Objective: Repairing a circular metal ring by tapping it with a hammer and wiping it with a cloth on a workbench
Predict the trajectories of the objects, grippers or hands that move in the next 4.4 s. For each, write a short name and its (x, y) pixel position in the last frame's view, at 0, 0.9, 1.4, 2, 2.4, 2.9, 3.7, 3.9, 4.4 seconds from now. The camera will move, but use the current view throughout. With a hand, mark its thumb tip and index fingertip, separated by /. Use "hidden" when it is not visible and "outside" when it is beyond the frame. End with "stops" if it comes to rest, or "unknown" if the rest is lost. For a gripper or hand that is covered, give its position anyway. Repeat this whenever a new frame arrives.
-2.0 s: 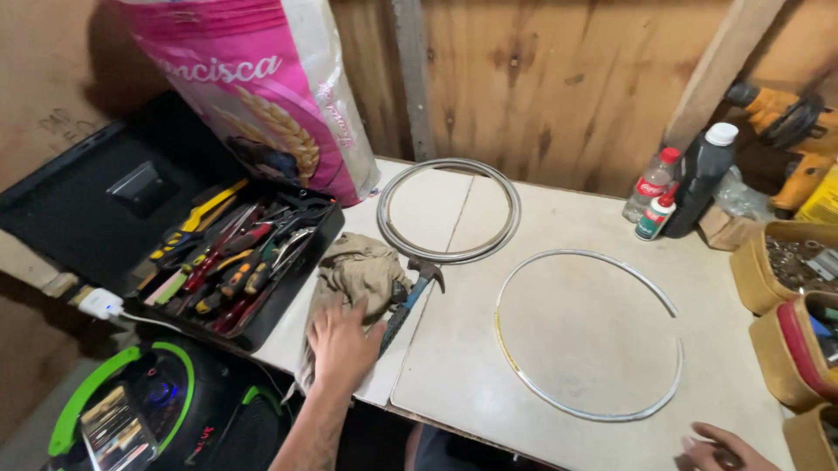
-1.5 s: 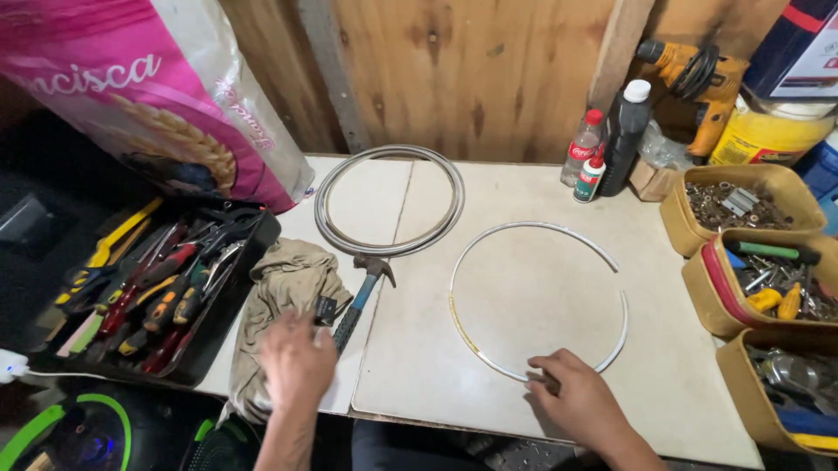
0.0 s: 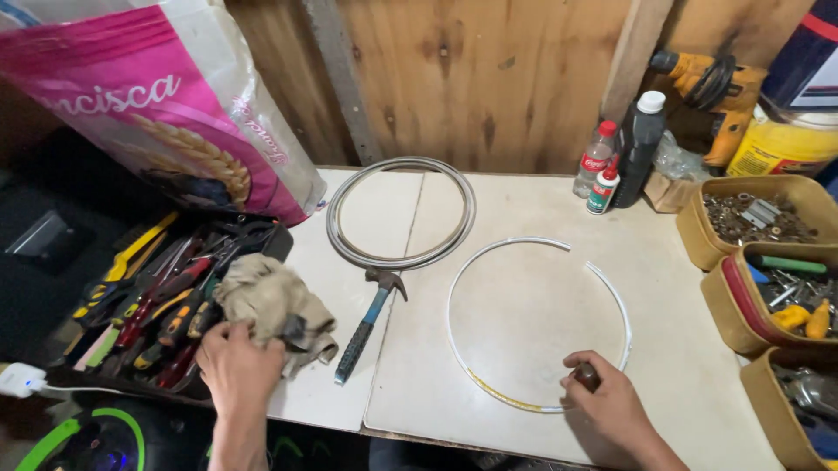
thin open metal ring: (538, 324) (541, 315) (544, 298) (550, 293) (545, 300) (538, 298) (535, 298) (535, 298) (544, 301)
stubby red and black screwdriver: (585, 375) (605, 365) (582, 347) (591, 340) (552, 354) (545, 357) (547, 355) (544, 356) (562, 349)
left hand: (278, 339)/(252, 325) (507, 392)/(502, 383) (512, 372)/(507, 363) (493, 362)/(495, 337) (513, 371)/(510, 365) (519, 374)/(513, 369) (510, 369)/(510, 373) (508, 370)/(510, 375) (358, 342)/(346, 318)
right hand: (567, 379)/(566, 369) (597, 379)/(604, 345) (574, 358)/(582, 345) (584, 347)/(595, 336) (545, 362)/(554, 353) (528, 369)/(543, 358) (530, 367)/(542, 347) (527, 368)/(540, 346) (555, 354)/(559, 339)

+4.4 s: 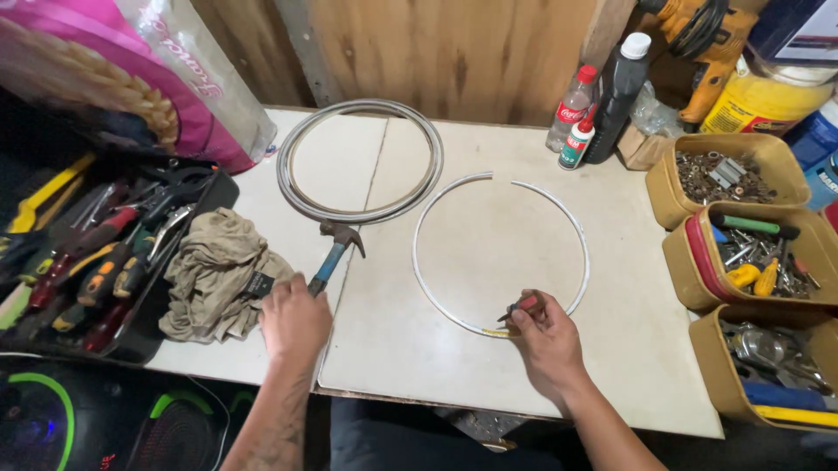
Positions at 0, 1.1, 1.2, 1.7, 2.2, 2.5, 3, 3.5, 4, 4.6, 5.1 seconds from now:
blue-handled claw hammer: (321, 279) (435, 346) (437, 343) (444, 343) (461, 343) (461, 349) (496, 336) (496, 340) (352, 314) (344, 320) (344, 320)
stubby red and black screwdriver: (522, 306) (540, 291) (541, 291) (551, 292) (555, 291) (585, 295) (582, 305) (581, 304) (562, 299) (515, 308) (512, 307)
left hand: (312, 301)/(299, 275) (429, 368)/(428, 337) (430, 367)/(429, 337) (439, 368)/(438, 337) (455, 367)/(455, 336) (455, 366)/(456, 341) (493, 358)/(493, 326) (492, 356)/(494, 331) (350, 341)/(348, 313) (482, 334)/(481, 319) (485, 332)/(483, 319)
right hand: (516, 311)/(520, 297) (539, 290)/(533, 287) (541, 290)/(534, 286) (555, 289)/(541, 287) (570, 286)/(557, 287) (590, 285)/(580, 291) (590, 290)/(584, 303) (589, 289)/(587, 302) (553, 301)/(558, 294) (506, 317)/(512, 302) (497, 317)/(507, 301)

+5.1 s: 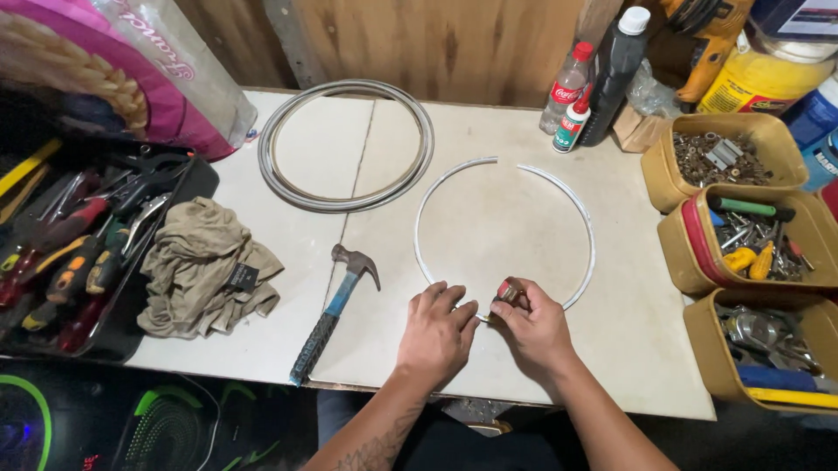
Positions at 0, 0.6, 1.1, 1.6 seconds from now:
left hand: (478, 320)/(475, 307) (477, 319)/(475, 306) (477, 319)/(475, 306) (465, 316)/(458, 291)

